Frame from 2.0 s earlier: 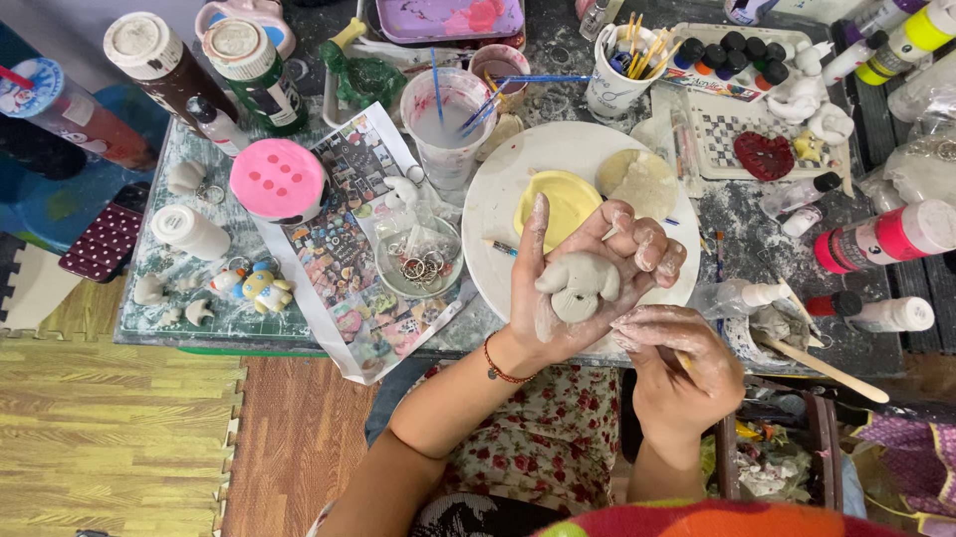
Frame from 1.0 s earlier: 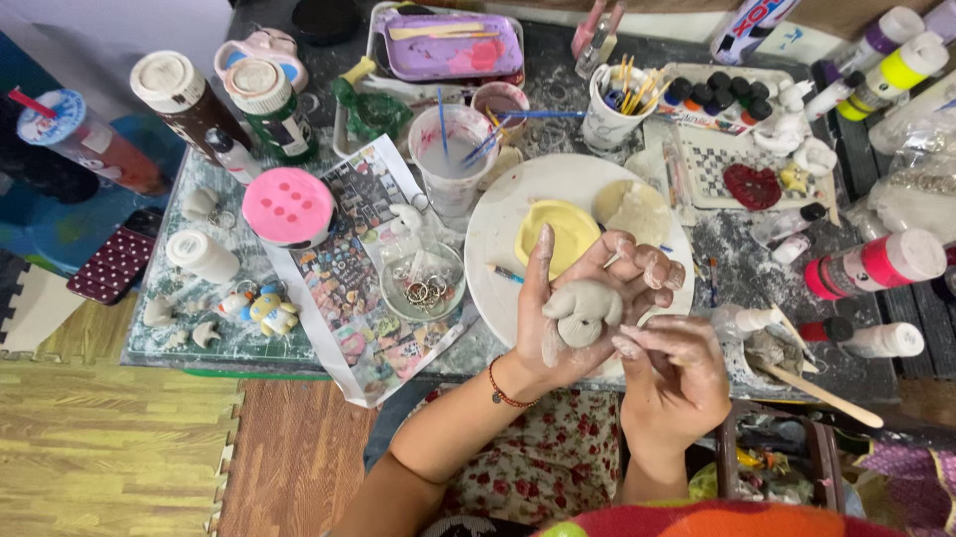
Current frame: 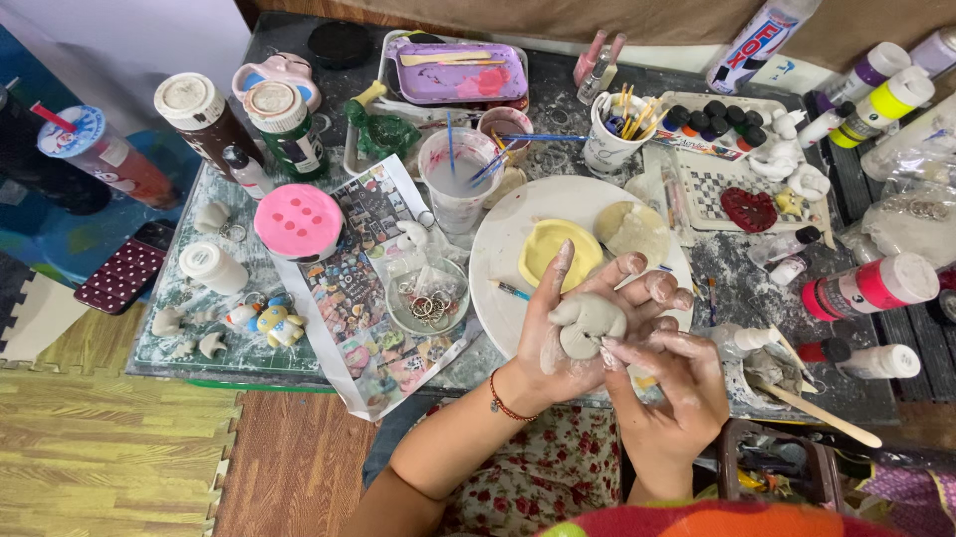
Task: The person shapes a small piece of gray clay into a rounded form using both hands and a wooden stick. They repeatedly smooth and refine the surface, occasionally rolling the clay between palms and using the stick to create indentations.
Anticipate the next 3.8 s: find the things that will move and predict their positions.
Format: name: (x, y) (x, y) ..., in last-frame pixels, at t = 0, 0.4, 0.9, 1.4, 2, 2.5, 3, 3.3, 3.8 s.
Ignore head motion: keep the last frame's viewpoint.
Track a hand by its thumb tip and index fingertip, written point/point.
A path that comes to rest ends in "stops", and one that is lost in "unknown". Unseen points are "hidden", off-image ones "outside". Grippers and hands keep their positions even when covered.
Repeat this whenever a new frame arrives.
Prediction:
gray clay figure: (587, 322) (589, 322) (585, 314) (611, 312) (552, 278) (606, 302) (614, 306) stops
thin wooden sculpting stick with yellow tip: (642, 380) (641, 404) (655, 402) (661, 332) (620, 318) (646, 348) stops
small clear spray bottle: (741, 340) (741, 340) (741, 340) (741, 340) (741, 340) (741, 340) (737, 397) (670, 418) (712, 442)
left hand: (560, 243)/(631, 276) (567, 240)/(636, 277) (557, 241)/(629, 265) (553, 249)/(633, 243) (511, 235)/(563, 249) (565, 244)/(611, 279) (588, 248)/(640, 279) (592, 250)/(658, 279) (590, 250)/(658, 273)
right hand: (607, 356)/(625, 343) (624, 373)/(633, 356) (617, 383)/(641, 342) (579, 337)/(648, 293) (621, 341)/(625, 308) (703, 350)/(806, 355) (712, 396)/(818, 375) (623, 430)/(676, 398) (664, 432)/(736, 436)

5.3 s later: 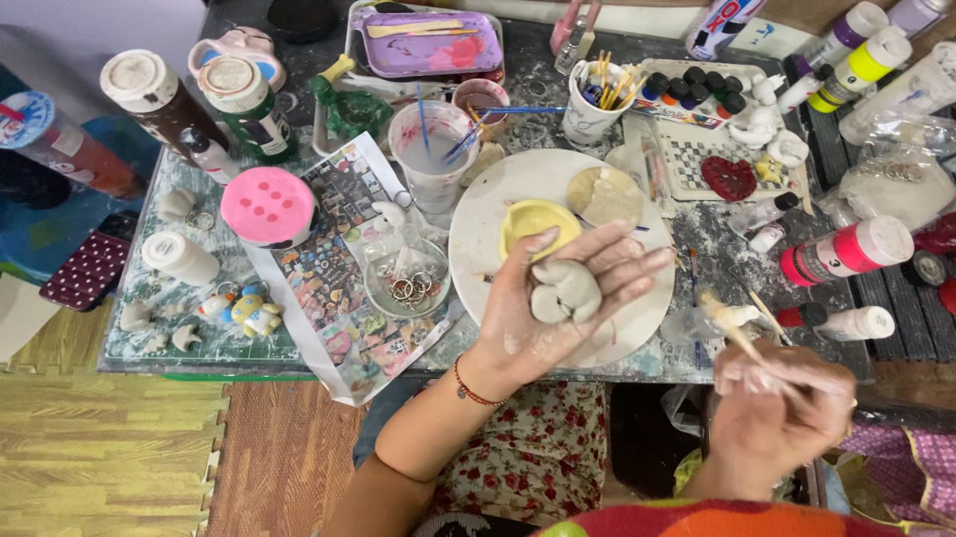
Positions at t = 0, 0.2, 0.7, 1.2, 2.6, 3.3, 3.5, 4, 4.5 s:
gray clay figure: (565, 291) (570, 301) (566, 300) (566, 301) (550, 289) (508, 291) stops
thin wooden sculpting stick with yellow tip: (742, 343) (705, 358) (664, 326) (672, 323) (644, 353) (545, 346) (554, 354) (535, 361) (541, 356)
left hand: (541, 230)/(627, 228) (554, 242)/(639, 236) (541, 236)/(647, 230) (544, 234)/(655, 231) (508, 241)/(582, 210) (428, 269)/(502, 274) (428, 271)/(504, 276) (422, 281)/(502, 290) (425, 282)/(498, 293)
right hand: (754, 365)/(774, 366) (770, 375)/(763, 361) (707, 323)/(701, 311) (698, 322)/(691, 308) (664, 381)/(656, 374) (552, 370)/(574, 373) (576, 371)/(599, 374) (547, 383)/(566, 382) (554, 379)/(580, 383)

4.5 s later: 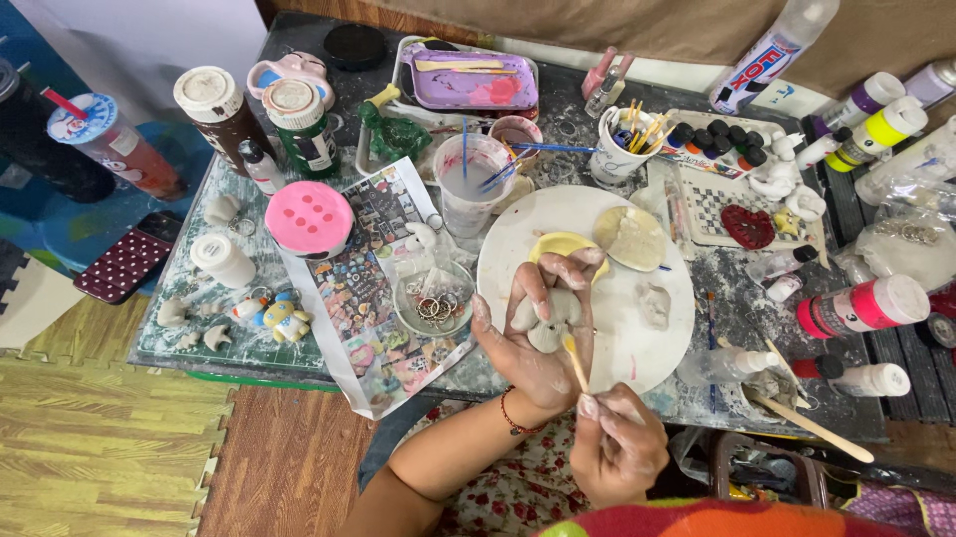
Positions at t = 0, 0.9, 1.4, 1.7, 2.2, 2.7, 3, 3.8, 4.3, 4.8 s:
gray clay figure: (547, 319) (567, 319) (566, 323) (567, 318) (556, 320) (556, 319) (556, 321) (564, 318) (565, 297) (563, 277)
thin wooden sculpting stick with yellow tip: (581, 377) (611, 381) (597, 369) (611, 381) (607, 387) (608, 388) (608, 388) (589, 390) (611, 380) (725, 331)
left hand: (473, 298)/(541, 316) (511, 247)/(545, 303) (522, 250)/(547, 315) (520, 247)/(546, 308) (503, 266)/(554, 316) (510, 276)/(572, 312) (513, 285)/(577, 313) (512, 272)/(564, 309) (518, 238)/(563, 281) (522, 219)/(561, 257)
right hand: (584, 404)/(611, 409) (622, 402)/(645, 409) (615, 399)/(640, 409) (626, 416)/(656, 419) (614, 413)/(624, 425) (605, 399)/(647, 410) (609, 400)/(635, 407) (593, 413)/(628, 415) (629, 396)/(659, 392) (704, 335)/(692, 332)

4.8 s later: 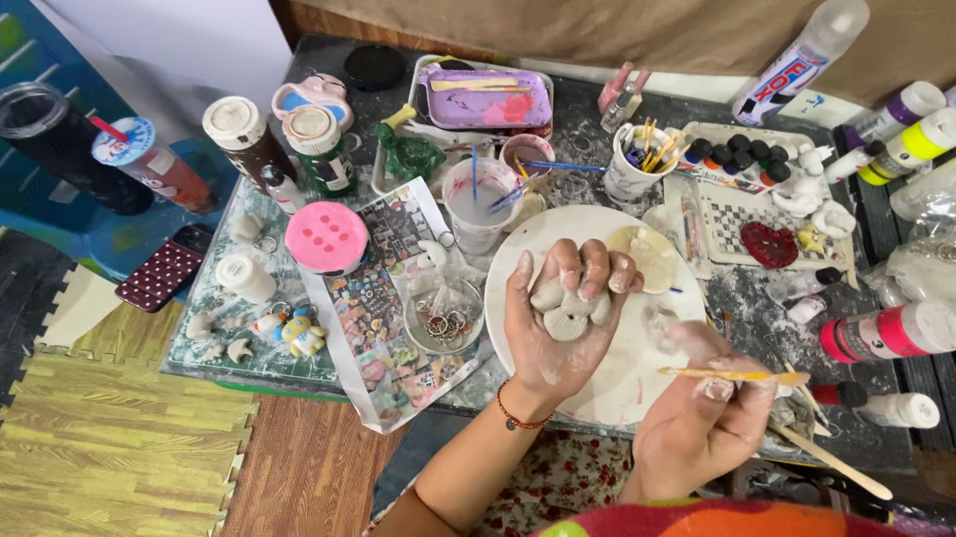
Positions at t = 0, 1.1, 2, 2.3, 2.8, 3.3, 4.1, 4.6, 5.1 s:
gray clay figure: (568, 312) (567, 332) (578, 337) (587, 337) (601, 350) (605, 352) stops
thin wooden sculpting stick with yellow tip: (735, 374) (659, 414) (658, 399) (661, 392) (716, 397) (681, 415) (709, 412) (682, 415) (734, 396)
left hand: (529, 252)/(566, 292) (533, 282)/(588, 326) (547, 279)/(591, 333) (560, 284)/(613, 333) (583, 292)/(642, 322) (583, 299)/(654, 329) (589, 303)/(653, 340) (590, 307)/(658, 341) (593, 300)/(662, 326)
right hand: (712, 378)/(701, 371) (640, 401)/(662, 388) (647, 395)/(663, 380) (647, 391)/(658, 376) (703, 390)/(712, 384) (667, 408)/(681, 391) (700, 406)/(706, 391) (660, 405)/(672, 392) (708, 385)/(709, 374)

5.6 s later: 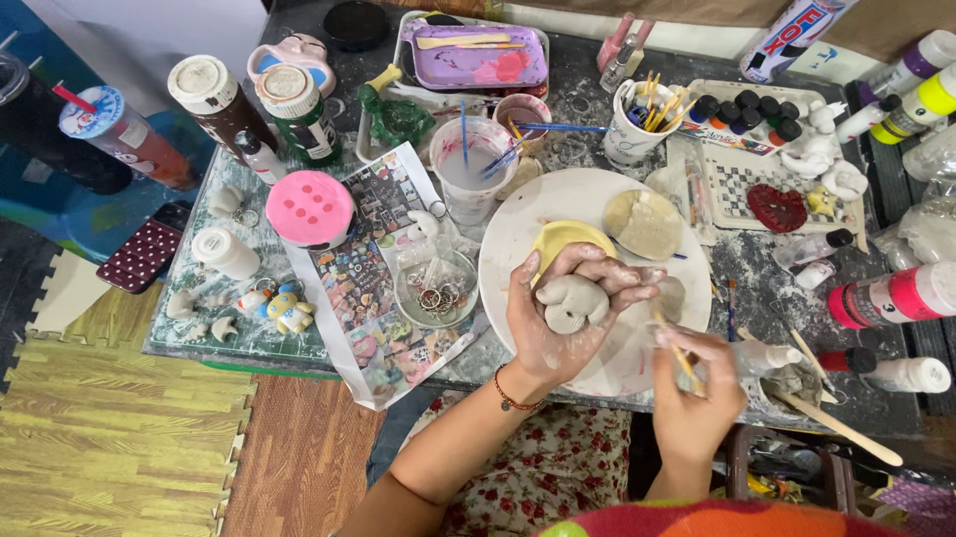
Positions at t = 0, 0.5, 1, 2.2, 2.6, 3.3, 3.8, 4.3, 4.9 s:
gray clay figure: (572, 303) (583, 306) (575, 309) (577, 321) (575, 327) (574, 328) (577, 321) stops
thin wooden sculpting stick with yellow tip: (678, 354) (684, 392) hidden (603, 383) (597, 390) (595, 402) (591, 413) (615, 407) (665, 365)
left hand: (531, 253)/(599, 260) (549, 257)/(576, 289) (521, 269)/(564, 291) (521, 288)/(567, 302) (516, 297)/(567, 306) (518, 304)/(570, 309) (519, 284)/(570, 298) (527, 269)/(597, 250) (576, 279)/(615, 213)
right hand: (666, 338)/(678, 335) (670, 376)/(700, 384) (683, 379)/(691, 372) (597, 393)/(620, 402) (593, 399)/(614, 405) (585, 400)/(600, 404) (586, 401)/(610, 408) (603, 405)/(626, 405) (657, 360)/(674, 360)

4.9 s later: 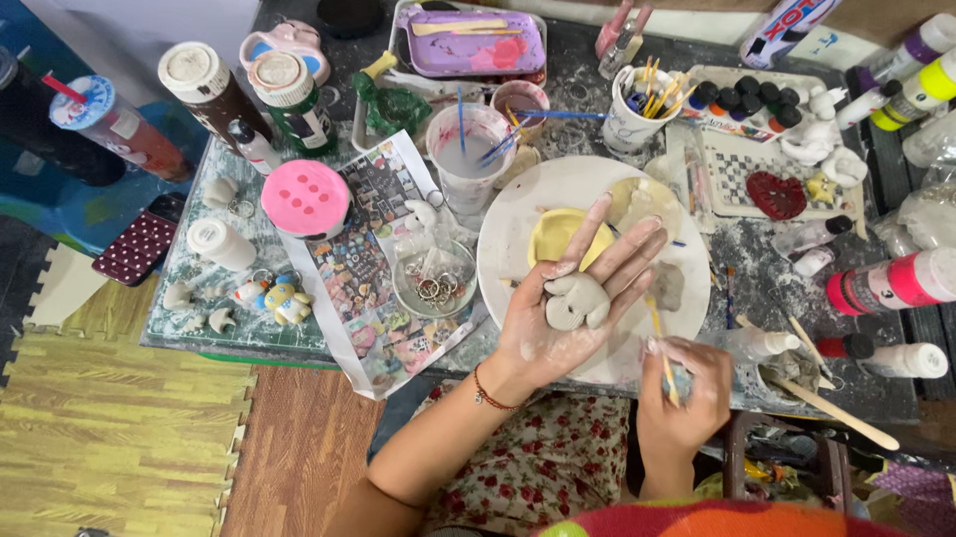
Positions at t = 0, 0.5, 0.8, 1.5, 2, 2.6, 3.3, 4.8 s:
gray clay figure: (575, 301) (574, 327) (589, 340) (598, 353) (587, 336) (610, 310) (608, 326) (582, 311)
thin wooden sculpting stick with yellow tip: (662, 351) (647, 333) (637, 321) (613, 291) (613, 291) (613, 291) (613, 291) (663, 316)
left hand: (571, 265)/(610, 198) (526, 270)/(596, 228) (545, 287)/(586, 236) (578, 394)/(558, 305) (565, 360)/(540, 288) (594, 328)/(592, 295) (578, 302)/(617, 301) (561, 289)/(609, 266)
right hand: (653, 346)/(670, 345) (548, 374)/(611, 300) (569, 374)/(602, 311) (582, 375)/(620, 326) (602, 354)/(608, 309) (623, 329)/(632, 287) (652, 320)/(630, 283) (669, 347)/(680, 320)

